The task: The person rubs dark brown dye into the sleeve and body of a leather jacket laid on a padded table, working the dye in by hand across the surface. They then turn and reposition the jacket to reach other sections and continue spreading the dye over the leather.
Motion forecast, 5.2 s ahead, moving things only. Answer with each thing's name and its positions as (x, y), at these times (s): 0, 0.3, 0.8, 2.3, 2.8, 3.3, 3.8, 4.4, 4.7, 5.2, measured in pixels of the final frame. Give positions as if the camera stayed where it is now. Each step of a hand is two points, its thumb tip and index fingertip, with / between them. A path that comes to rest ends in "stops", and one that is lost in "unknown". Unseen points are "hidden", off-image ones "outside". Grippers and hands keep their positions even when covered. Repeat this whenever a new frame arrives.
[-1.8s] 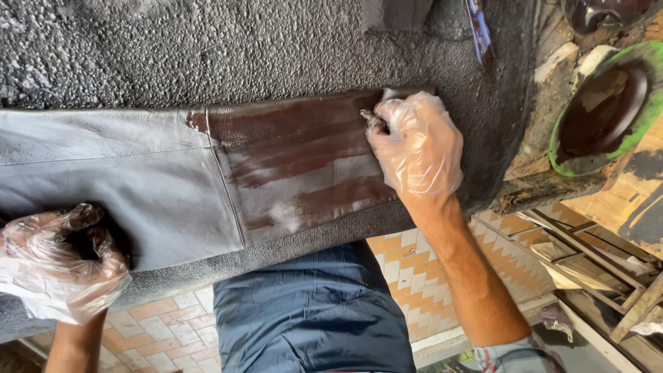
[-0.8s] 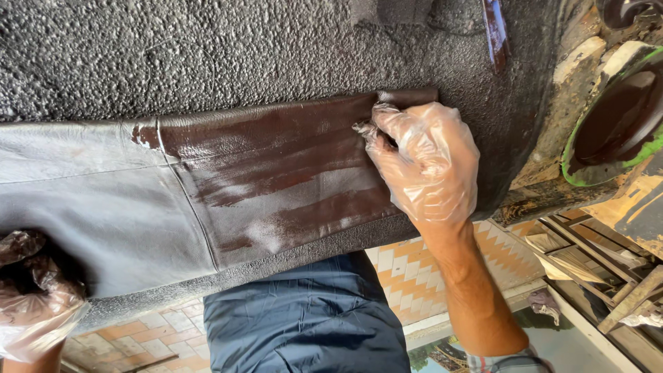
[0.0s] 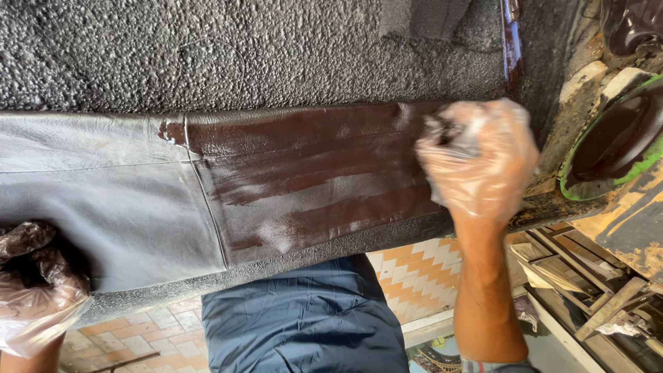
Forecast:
dark leather jacket: (181, 192) (183, 192) (179, 187) hidden outside outside outside outside outside outside
dark sponge pad: (423, 18) (423, 18) (423, 18) (150, 345) (325, 166) (316, 157) (538, 138) (596, 98) (582, 98) (420, 124)
left hand: (74, 263)/(52, 249) (72, 267)/(49, 252) (74, 247)/(52, 229) outside (71, 241)/(60, 195) (107, 198)/(83, 138) (152, 174)/(101, 110) outside (2, 230)/outside (54, 217)/(19, 142)
right hand: (432, 131)/(447, 121) (451, 150)/(454, 126) (384, 171)/(398, 146) (191, 336)/(184, 238) (303, 196)/(332, 163) (327, 161)/(310, 149) (535, 162)/(574, 138) (616, 107)/(649, 87) (583, 129)/(624, 98) (414, 155)/(437, 120)

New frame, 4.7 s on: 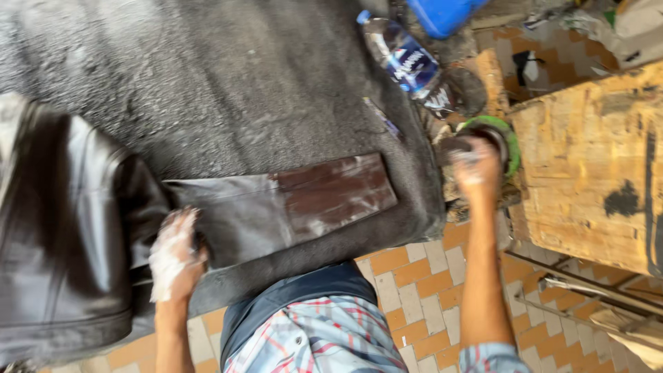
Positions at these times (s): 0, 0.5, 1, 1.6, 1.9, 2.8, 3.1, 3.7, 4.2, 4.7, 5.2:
dark leather jacket: (104, 228) (81, 228) (62, 223) (45, 222) (58, 224) (50, 230) (54, 230) (56, 223) (51, 219) (14, 226) (25, 230)
dark sponge pad: (456, 148) (376, 173) (354, 171) (220, 181) (261, 169) (195, 177) (294, 160) (325, 172) (328, 177) (254, 187) (209, 189)
left hand: (202, 247)/(194, 212) (220, 242)/(217, 208) (190, 203)/(198, 178) (160, 206)/(164, 182) (170, 216)/(171, 191) (175, 213)/(166, 194) (167, 207)/(164, 189) (177, 209)/(173, 189) (172, 211)/(171, 190) (154, 275)/(145, 241) (137, 270)/(149, 254)
right hand: (455, 158)/(459, 140) (369, 182)/(371, 164) (342, 169)/(333, 162) (233, 185)/(219, 176) (239, 169)/(236, 175) (189, 181)/(195, 182) (258, 162)/(249, 161) (308, 176)/(297, 167) (307, 186)/(301, 175) (234, 194)/(222, 185) (197, 194)/(193, 194)

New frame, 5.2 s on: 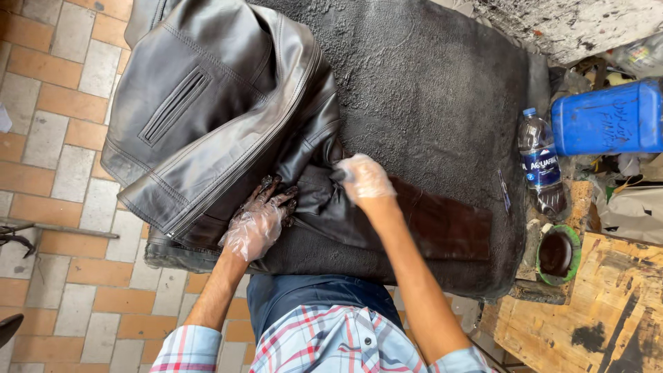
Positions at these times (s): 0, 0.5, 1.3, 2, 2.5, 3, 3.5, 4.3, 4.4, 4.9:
dark leather jacket: (249, 140) (250, 138) (247, 135) (248, 137) (250, 139) (244, 146) (276, 156) (316, 201) (314, 200) (257, 154)
dark sponge pad: (340, 174) (339, 198) (337, 213) (287, 217) (283, 221) (367, 241) (469, 262) (557, 272) (555, 268) (470, 238)
left hand: (279, 216)/(291, 206) (292, 209)/(296, 193) (283, 184)/(280, 176) (280, 187)/(277, 181) (296, 190)/(289, 178) (290, 195)/(285, 183) (274, 197)/(273, 186) (279, 194)/(278, 181) (275, 195)/(275, 181) (273, 198)/(270, 185)
right hand: (351, 178)/(346, 175) (348, 201)/(342, 192) (343, 215)/(333, 210) (297, 226)/(291, 217) (291, 228)/(285, 220) (376, 252)/(370, 245) (469, 268)/(469, 260) (558, 268)/(576, 266) (554, 268)/(568, 264) (466, 240)/(474, 232)

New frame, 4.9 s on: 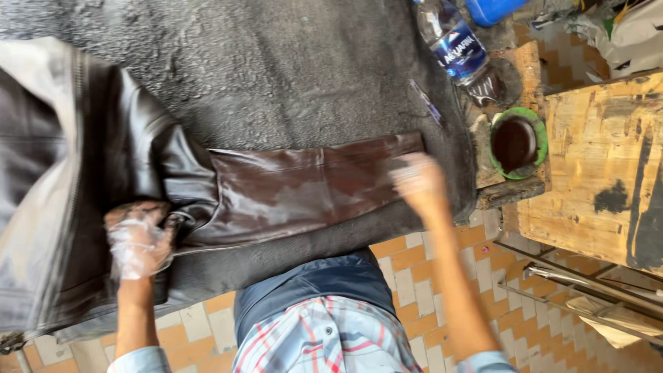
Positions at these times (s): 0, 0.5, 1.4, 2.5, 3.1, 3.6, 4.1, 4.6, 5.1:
dark leather jacket: (129, 186) (119, 186) (114, 175) (118, 173) (115, 175) (132, 184) (157, 177) (159, 178) (176, 180)
dark sponge pad: (399, 168) (390, 176) (370, 192) (243, 170) (239, 153) (297, 162) (401, 146) (450, 131) (445, 163)
left hand: (176, 220)/(166, 209) (187, 217)/(178, 208) (189, 216)/(180, 206) (193, 212)/(187, 196) (190, 213)/(186, 197) (187, 217)/(179, 204) (181, 218)/(172, 210) stops
right hand: (395, 172)/(401, 160) (391, 174)/(386, 163) (377, 195)/(365, 187) (251, 168)/(232, 169) (252, 150)/(240, 149) (315, 163)/(305, 159) (420, 150)/(412, 140) (444, 136)/(437, 129) (432, 165)/(426, 157)

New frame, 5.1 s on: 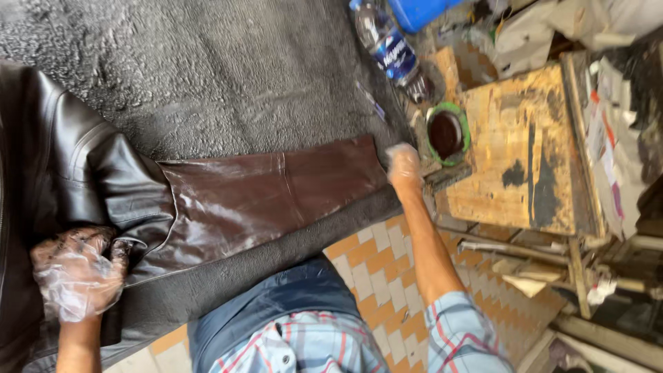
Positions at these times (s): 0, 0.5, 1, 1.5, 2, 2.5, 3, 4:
dark leather jacket: (109, 202) (87, 205) (43, 208) (49, 193) (45, 179) (18, 192) (27, 187) (39, 205)
dark sponge pad: (392, 157) (370, 194) (343, 198) (291, 220) (175, 246) (138, 247) (183, 213) (284, 222)
left hand: (122, 246)/(109, 243) (132, 245)/(118, 233) (135, 236)/(122, 224) (143, 230)/(135, 213) (137, 222)/(129, 201) (127, 222)/(122, 202) (135, 222)/(124, 200) (119, 236)/(110, 225)
right hand: (380, 160)/(375, 153) (385, 194)/(376, 184) (348, 202)/(339, 188) (291, 222)/(279, 211) (188, 243)/(167, 244) (154, 242)/(136, 232) (189, 210)/(176, 208) (295, 223)/(282, 217)

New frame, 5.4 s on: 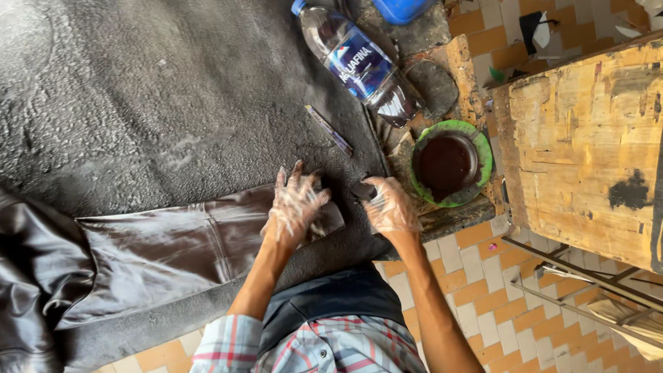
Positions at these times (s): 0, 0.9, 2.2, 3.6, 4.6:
dark leather jacket: (124, 264) (143, 254) (152, 253) (154, 260) (144, 267)
dark sponge pad: (364, 191) (339, 203) (341, 175) (347, 215) (329, 215)
left hand: (303, 217)/(326, 192) (309, 208)/(319, 195) (327, 218)/(310, 193) (298, 196)/(302, 192) (304, 242)/(317, 223)
right hand: (365, 202)/(367, 180) (340, 206)/(339, 195) (341, 188)/(346, 169) (350, 224)/(347, 206) (335, 225)/(331, 207)

